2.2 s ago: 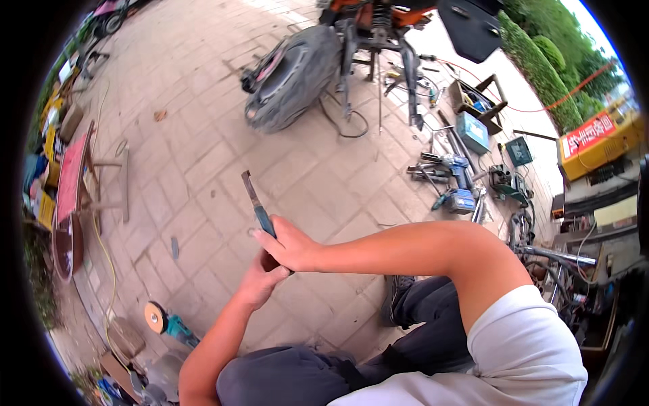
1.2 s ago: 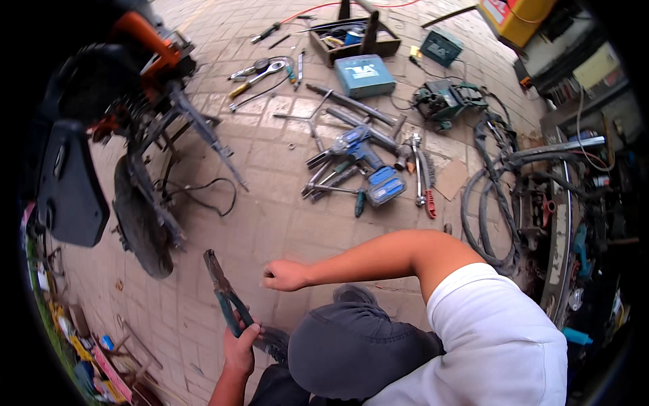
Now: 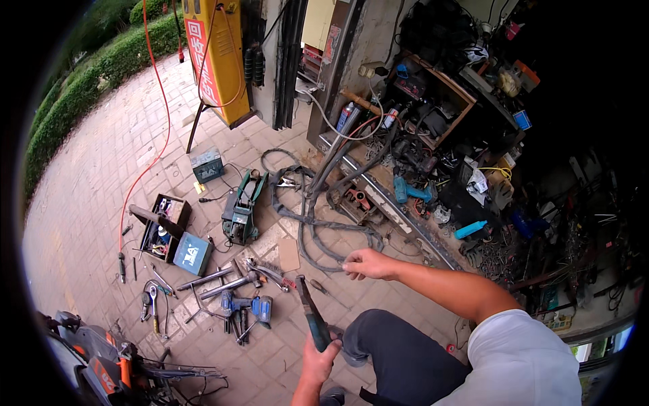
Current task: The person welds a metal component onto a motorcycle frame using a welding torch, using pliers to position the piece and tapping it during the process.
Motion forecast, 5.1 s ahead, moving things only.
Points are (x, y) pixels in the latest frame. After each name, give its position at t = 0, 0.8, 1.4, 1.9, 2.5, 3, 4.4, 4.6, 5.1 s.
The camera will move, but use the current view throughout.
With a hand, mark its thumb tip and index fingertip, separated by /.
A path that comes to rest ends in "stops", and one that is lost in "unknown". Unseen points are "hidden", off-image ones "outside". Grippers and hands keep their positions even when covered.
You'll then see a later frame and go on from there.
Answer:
green-handled pliers: (313, 317) (389, 205) (389, 189) (388, 190) (391, 199) (390, 198) (385, 198) stops
yellow power plug with black cord: hidden hidden hidden hidden (423, 156) (427, 130) (388, 78) (378, 79) (376, 79)
left hand: (340, 342)/(328, 328) (417, 213)/(400, 215) (419, 193)/(401, 200) (421, 194)/(401, 202) (421, 202)/(403, 210) (420, 199)/(403, 210) (418, 203)/(400, 209) stops
right hand: (343, 266)/(345, 270) (396, 89)/(392, 94) (378, 76)/(375, 82) (419, 136)/(418, 140) (420, 158)/(423, 157) (425, 130)/(429, 130) (394, 83)/(394, 85) (384, 83)/(385, 85) (380, 85)/(383, 89)

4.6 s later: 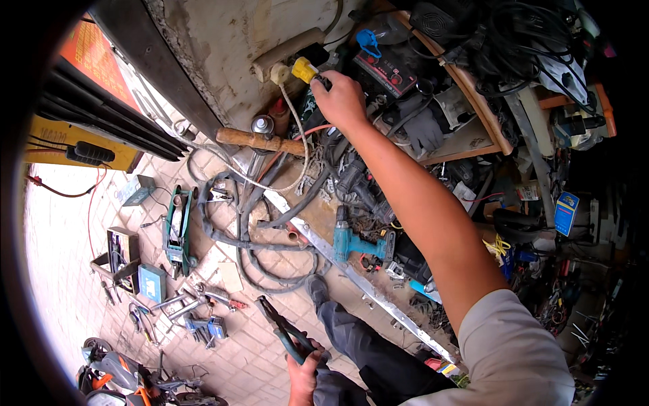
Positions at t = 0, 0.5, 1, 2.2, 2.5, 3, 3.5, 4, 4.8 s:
green-handled pliers: (284, 330) (284, 330) (284, 330) (294, 340) (280, 359) (266, 362) (277, 357) (252, 386) (280, 368)
welding ground clamp with cable: (222, 196) (222, 196) (222, 196) (222, 196) (222, 196) (222, 196) (222, 196) (218, 216) (214, 249)
left hand: (318, 354)/(305, 335) (316, 353)/(305, 335) (316, 354)/(305, 335) (323, 362)/(314, 346) (307, 375)/(300, 359) (283, 370)/(281, 361) (291, 363)/(290, 354) (268, 390)/(266, 382) (294, 373)/(292, 364)
right hand: (312, 82)/(321, 79) (306, 84)/(316, 87) (301, 79)/(313, 79) (310, 68)/(326, 55) (291, 245)/(295, 233) (265, 274)/(270, 269) (232, 263)/(236, 265) (310, 368)/(314, 355) (216, 273)/(219, 276)

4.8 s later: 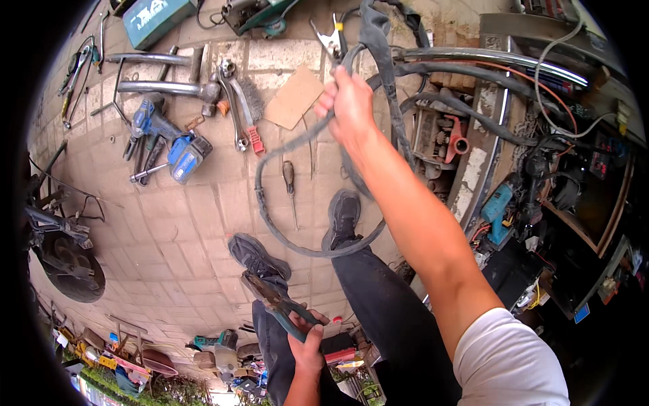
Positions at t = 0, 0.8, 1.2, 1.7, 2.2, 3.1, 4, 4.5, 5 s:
green-handled pliers: (281, 304) (109, 351) (173, 333) (270, 242) (234, 195) (153, 387) (143, 317) (117, 260) (123, 256)
welding ground clamp with cable: (333, 43) (120, 232) (144, 217) stops
welding torch with wrapped hose: (408, 16) (408, 16) (408, 16) (408, 7) (382, 7) hidden (148, 294) (157, 264) (148, 278)
left hand: (319, 329)/(306, 305) (136, 371)/(134, 341) (210, 355)/(208, 330) (324, 272)/(312, 248) (321, 250)/(292, 215) outside/(192, 393) (163, 335)/(164, 332) (134, 279)/(136, 274) (140, 270)/(142, 269)
right hand: (340, 67)/(331, 75) (243, 357)/(241, 341) (357, 116)/(366, 113) (343, 37)/(346, 50) (337, 31)/(323, 44) unknown

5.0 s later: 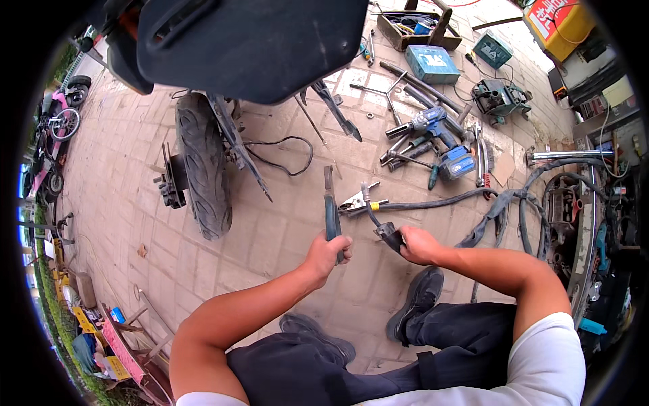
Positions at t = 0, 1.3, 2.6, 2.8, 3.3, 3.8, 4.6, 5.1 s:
green-handled pliers: (332, 210) (312, 235) (308, 235) (308, 235) (311, 232) (311, 205) (331, 142) (339, 141)
welding ground clamp with cable: (357, 202) (353, 204) (356, 148) (356, 148) (357, 148) (357, 154) stops
welding torch with wrapped hose: (391, 236) (354, 234) (354, 234) (354, 234) (354, 234) (366, 231) (407, 220) (411, 198)
left hand: (349, 237)/(345, 242) (327, 271)/(326, 267) (327, 271)/(326, 267) (327, 271)/(326, 267) (330, 268)/(326, 267) (331, 240)/(325, 240) (353, 165)/(347, 174) (363, 153)/(360, 165)
right hand: (398, 249)/(401, 235) (380, 208)/(371, 189) (356, 169)/(360, 170) (354, 168)/(358, 168) (358, 169)/(362, 167) (378, 252)/(385, 231) (413, 243)/(418, 229) (412, 223)/(418, 209)

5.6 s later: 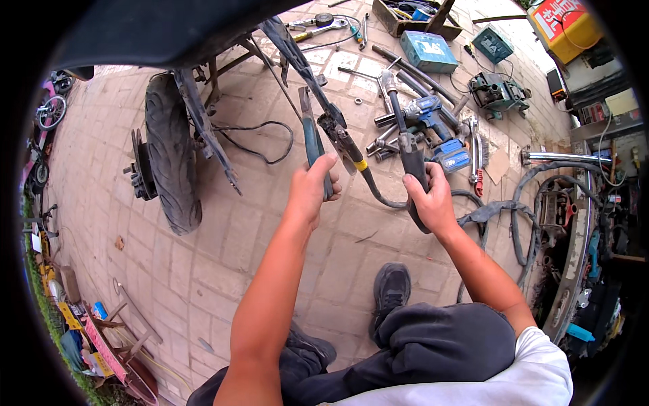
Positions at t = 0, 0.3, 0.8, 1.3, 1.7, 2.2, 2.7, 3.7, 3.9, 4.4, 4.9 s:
green-handled pliers: (311, 132) (311, 177) (302, 245) (296, 242) (295, 243) (313, 239) (330, 268) (354, 274) stops
welding torch with wrapped hose: (412, 159) (400, 139) (400, 156) (401, 159) (399, 157) (383, 151) stops
left hand: (332, 155)/(332, 167) (323, 211)/(330, 210) (309, 252)/(313, 264) (302, 253)/(304, 262) (299, 259)/(302, 263) (318, 271)/(324, 263) (344, 279)/(342, 281) (361, 296)/(361, 291) (357, 297)/(359, 290) (356, 286)/(360, 290) (356, 286)/(359, 290)
right hand: (404, 178)/(413, 171) (393, 149)/(403, 152) (395, 172)/(403, 170) (395, 177)/(405, 176) (393, 171)/(403, 171) (390, 168)/(398, 161) (334, 265)/(336, 276) (346, 278)/(350, 287) (342, 274)/(347, 285) (341, 262)/(346, 276) (340, 265)/(346, 280)

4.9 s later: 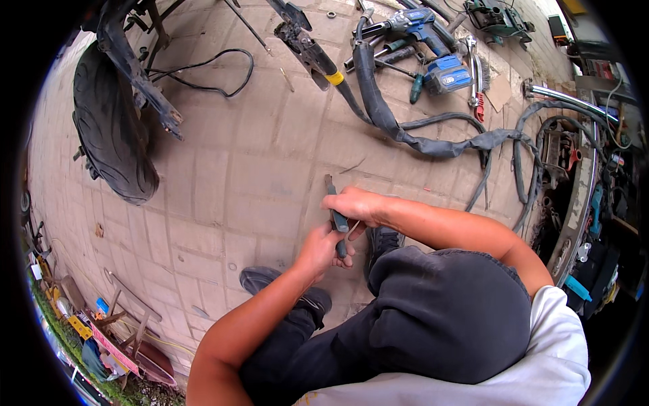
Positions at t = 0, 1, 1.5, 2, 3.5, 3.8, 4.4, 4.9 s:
green-handled pliers: (336, 210) (303, 149) (265, 66) (281, 43) (280, 32) (279, 33) (290, 36) (299, 44)
welding torch with wrapped hose: (364, 63) (364, 63) (364, 63) (364, 63) (361, 68) (377, 65) (376, 56) (352, 55)
left hand: (344, 227)/(349, 231) (326, 196)/(334, 176) (307, 107)/(302, 91) (315, 59)/(312, 62) (334, 63)/(334, 70) (330, 64)/(331, 71) (335, 59)/(338, 64) (334, 60)/(342, 65)
right hand: (322, 204)/(332, 221) (291, 167)/(311, 169) (260, 97)/(285, 98) (342, 60)/(334, 65) (346, 64)/(367, 63) (365, 55)/(370, 65) (363, 57)/(364, 55) (331, 55)/(347, 52)

